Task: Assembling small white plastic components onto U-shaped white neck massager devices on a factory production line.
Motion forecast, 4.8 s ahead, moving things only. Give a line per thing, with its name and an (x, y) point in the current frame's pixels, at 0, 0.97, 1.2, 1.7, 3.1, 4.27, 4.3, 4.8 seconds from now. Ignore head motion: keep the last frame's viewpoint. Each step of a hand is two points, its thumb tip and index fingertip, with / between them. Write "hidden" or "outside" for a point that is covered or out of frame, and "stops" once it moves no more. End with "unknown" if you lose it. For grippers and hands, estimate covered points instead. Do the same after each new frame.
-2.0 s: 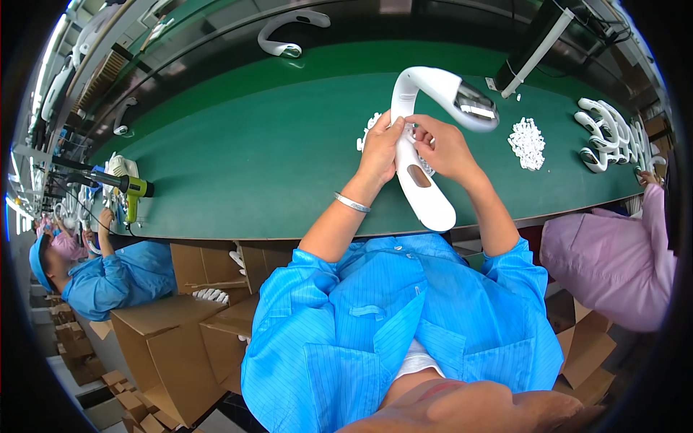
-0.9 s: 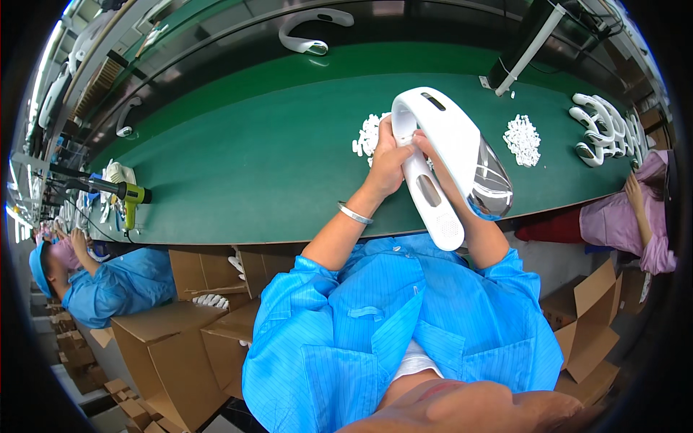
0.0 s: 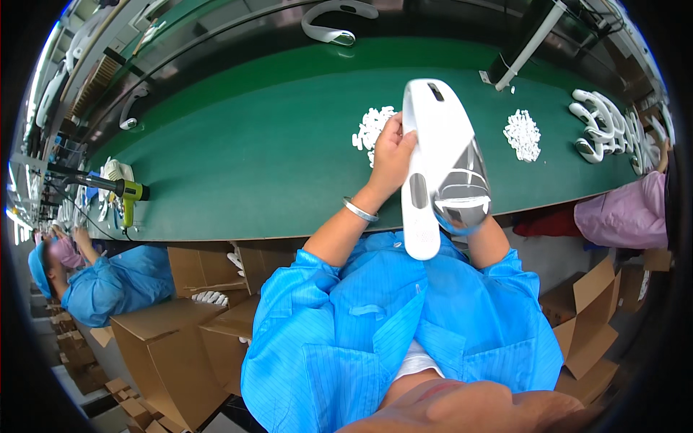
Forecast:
white U-shaped neck massager: (424, 108) (400, 131) (399, 134) (409, 150) (461, 121) (453, 60) (450, 58) (369, 46)
left hand: (414, 134)/(415, 115) (435, 156)/(436, 140) (429, 156)/(427, 141) (419, 161)/(424, 146) (420, 148)/(426, 121) (415, 97)/(408, 70) (414, 94)/(406, 67) (368, 80)/(371, 68)
right hand: (428, 131)/(424, 117) (431, 169)/(446, 124) (430, 171)/(445, 128) (440, 162)/(441, 135) (425, 144)/(428, 130) (408, 100)/(417, 105) (408, 97)/(417, 104) (413, 96)/(424, 95)

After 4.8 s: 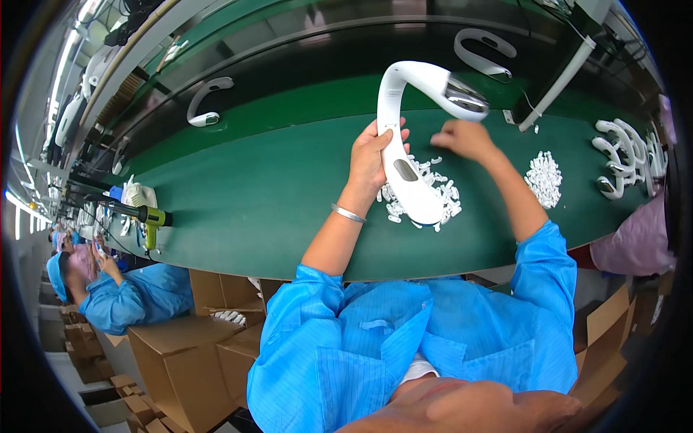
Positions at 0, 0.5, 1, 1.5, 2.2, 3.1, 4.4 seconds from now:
white U-shaped neck massager: (392, 92) (328, 82) (225, 151) (331, 168) (380, 149) (430, 159) (433, 160)
white U-shaped neck massager: (466, 51) (476, 52) (243, 217) (233, 224) stops
small white plastic cap: hidden hidden hidden hidden (434, 145) (440, 173) (432, 191)
left hand: (391, 130)/(394, 115) (344, 123)/(346, 112) (257, 187)/(258, 168) (347, 178)/(347, 158) (387, 146)/(397, 147) (433, 193)/(431, 173) (437, 209)/(428, 176)
right hand: (437, 141)/(449, 139) (483, 67)/(490, 56) (271, 216)/(272, 212) (427, 155)/(419, 145) (438, 147)/(437, 149) (446, 175)/(441, 173) (452, 189)/(449, 183)

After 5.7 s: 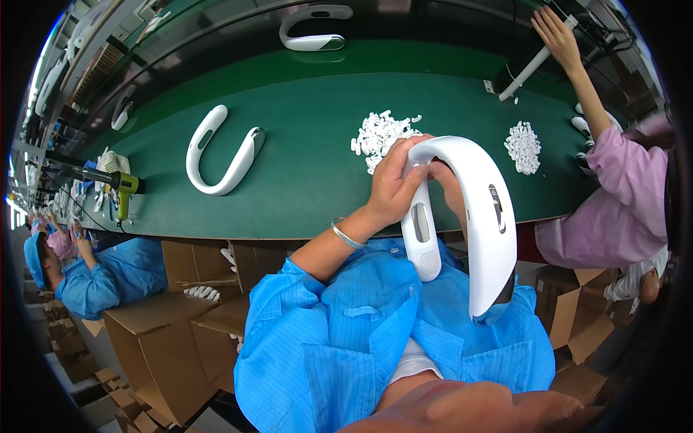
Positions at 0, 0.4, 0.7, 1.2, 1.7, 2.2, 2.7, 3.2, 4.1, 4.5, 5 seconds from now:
white U-shaped neck massager: (453, 152) (450, 140) (403, 121) (552, 103) (615, 161) (610, 153) stops
white U-shaped neck massager: (288, 32) (288, 32) (288, 32) (288, 32) (345, 20) (349, 14) (390, 48) (453, 90) (499, 139) (517, 133) (517, 136)
small white plastic cap: hidden hidden hidden hidden hidden hidden hidden (527, 125) (463, 129) (447, 132) hidden
left hand: (423, 167)/(422, 138) (422, 159)/(423, 139) (417, 142)/(424, 135) (468, 110)/(464, 92) (326, 28)/(308, 27) (328, 29)/(329, 34) (370, 82)/(373, 78) (415, 95)/(418, 98) (455, 149)/(451, 139) (452, 149)/(446, 125) (446, 143)/(449, 133)
right hand: (436, 170)/(433, 159) (440, 165)/(430, 155) (446, 155)/(431, 149) (538, 153)/(533, 154) (606, 159)/(603, 173) (561, 135)/(565, 128) (516, 132)/(514, 131) (531, 128)/(528, 117) (470, 128)/(466, 122) (457, 138)/(455, 131) (453, 140)/(457, 134)

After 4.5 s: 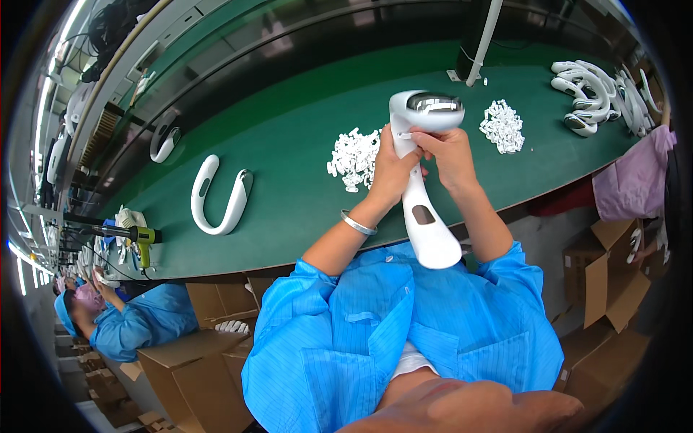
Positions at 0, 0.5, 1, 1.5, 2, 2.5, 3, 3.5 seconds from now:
white U-shaped neck massager: (403, 124) (411, 126) (407, 130) (347, 144) (324, 122) (377, 114) (407, 100) (425, 116)
left hand: (418, 150)/(408, 128) (409, 146)/(411, 135) (403, 144)/(411, 144) (350, 141)/(351, 138) (332, 139)/(342, 131) (389, 136)/(391, 125) (409, 149)/(405, 120) (411, 142)/(407, 118)
right hand: (417, 138)/(415, 132) (415, 141)/(418, 134) (414, 144)/(411, 140) (413, 132)/(409, 122) (410, 141)/(406, 141) (406, 139)/(400, 136) (412, 140)/(409, 137) (424, 138)/(420, 127)

